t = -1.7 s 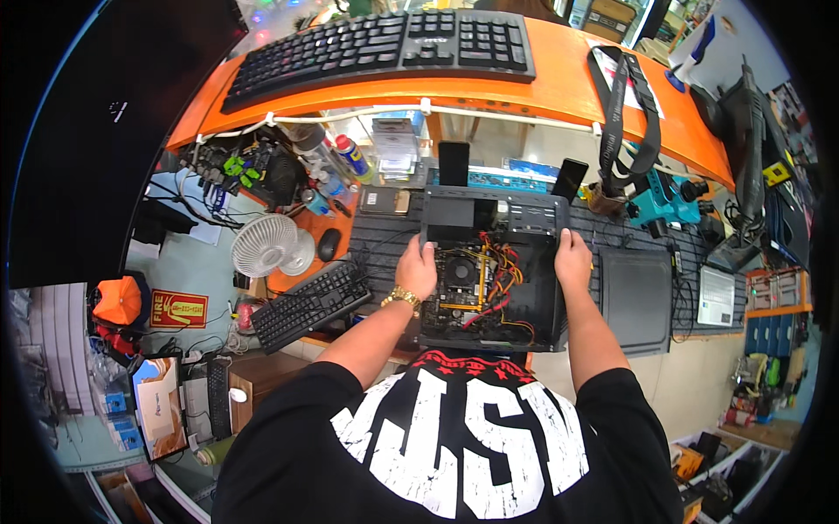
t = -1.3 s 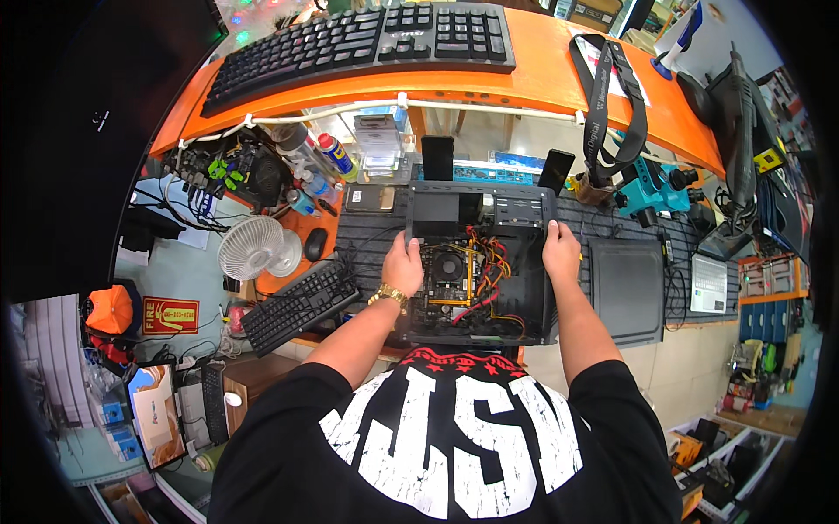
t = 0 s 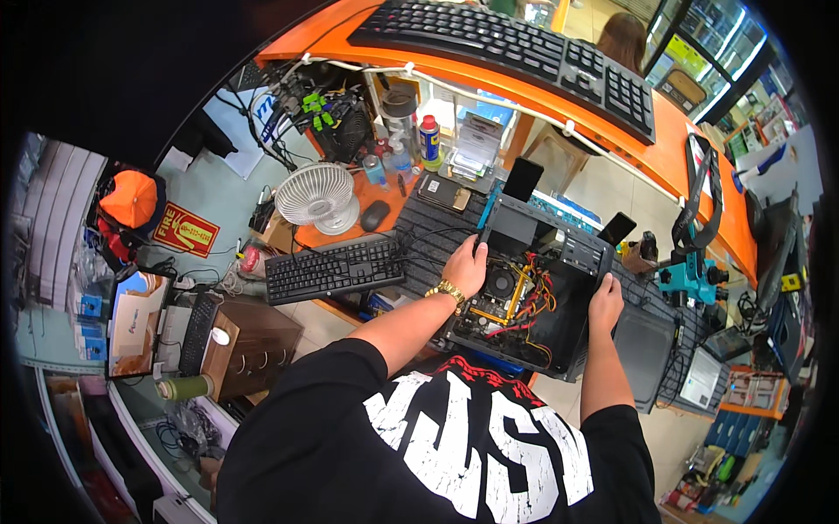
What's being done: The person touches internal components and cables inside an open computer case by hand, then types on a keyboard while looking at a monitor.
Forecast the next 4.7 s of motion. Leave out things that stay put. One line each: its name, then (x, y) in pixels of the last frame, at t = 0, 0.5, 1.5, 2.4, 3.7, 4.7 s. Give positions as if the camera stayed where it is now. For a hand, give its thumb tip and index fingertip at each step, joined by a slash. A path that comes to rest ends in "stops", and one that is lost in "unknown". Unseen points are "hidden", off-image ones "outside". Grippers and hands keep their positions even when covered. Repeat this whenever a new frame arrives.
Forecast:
left hand: (483, 245)/(478, 237) (401, 264)/(401, 261) (393, 100)/(399, 98) (387, 123)/(388, 118) (455, 295)/(454, 297) (472, 285)/(470, 284)
right hand: (613, 275)/(611, 278) (606, 322)/(619, 319) (564, 349)/(597, 360) (565, 342)/(598, 352) (576, 354)/(605, 360) (576, 354)/(604, 360)

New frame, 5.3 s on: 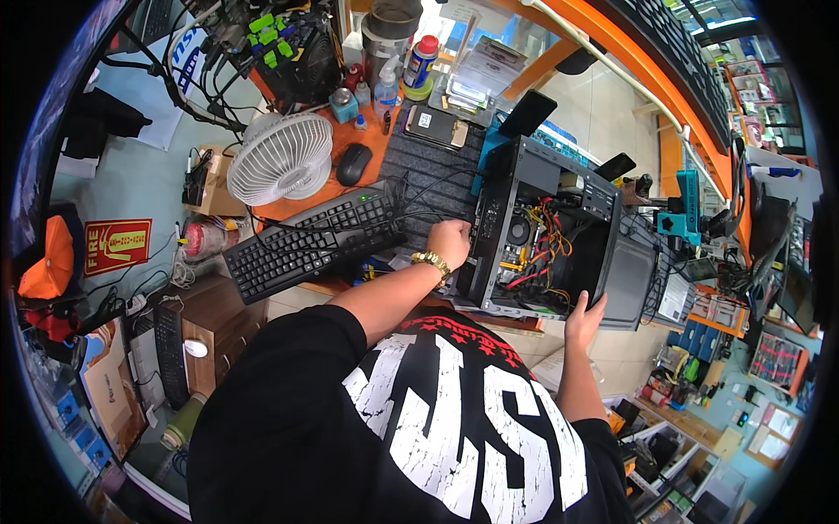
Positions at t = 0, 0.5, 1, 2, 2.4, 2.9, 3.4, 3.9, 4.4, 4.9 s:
black computer mouse: (354, 165) (354, 165) (354, 165) (391, 196) (534, 241) (766, 203) (753, 173) (739, 148) stops
black lanyard strap: (737, 183) (737, 183) (737, 183) (737, 183) (748, 165) (759, 232) (754, 226) stops
left hand: (469, 228)/(471, 226) (473, 229)/(474, 224) (424, 199)/(419, 195) (406, 211)/(386, 168) (539, 257)/(528, 201) (753, 207)/(756, 173) (746, 145)/(738, 126) outside outside outside
right hand: (588, 293)/(608, 294) (587, 292)/(608, 293) (586, 294)/(607, 295) (695, 233)/(718, 223) (727, 149)/(722, 140) (771, 185)/(765, 165) (751, 146)/(742, 126) (732, 144)/(737, 122) stops

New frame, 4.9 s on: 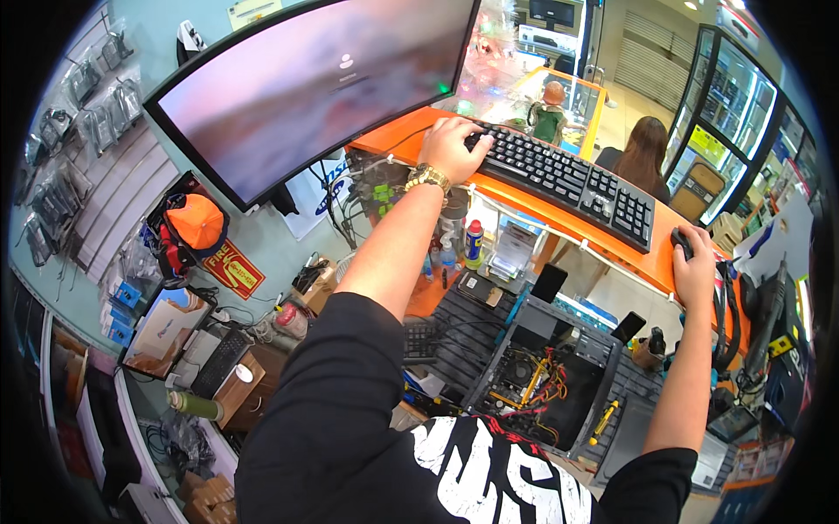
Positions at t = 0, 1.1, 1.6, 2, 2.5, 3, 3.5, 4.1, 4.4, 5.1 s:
left hand: (492, 140)/(479, 132) (475, 143)/(477, 134) (470, 141)/(474, 134) (475, 141)/(476, 131) (473, 142)/(473, 131) (472, 142)/(471, 130) (465, 138)/(457, 108) (392, 296)/(390, 293) (338, 354)/(327, 342) (342, 354)/(323, 337)
right hand: (684, 247)/(686, 231) (685, 246)/(687, 231) (681, 240)/(687, 226) (593, 222)/(600, 200) (591, 211)/(594, 196) (584, 207)/(592, 199) (586, 207)/(596, 199) (584, 200)/(595, 188) (592, 198)/(602, 187) (594, 202)/(601, 191)

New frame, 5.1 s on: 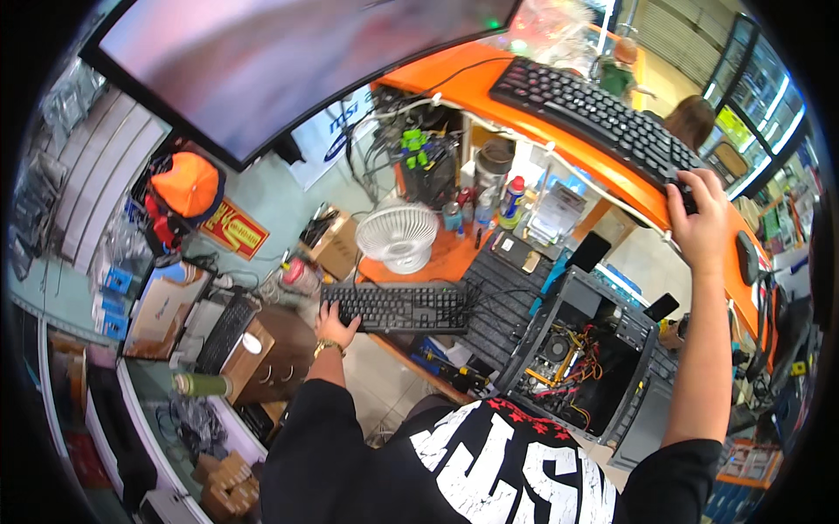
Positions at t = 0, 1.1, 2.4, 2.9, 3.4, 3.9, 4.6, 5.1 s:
left hand: (360, 321)/(338, 302) (355, 324)/(332, 300) (426, 352)/(428, 330) (425, 351)/(429, 330) (425, 350)/(425, 326) (420, 343)/(418, 318) (413, 337)/(411, 321) (315, 299)/(329, 313)

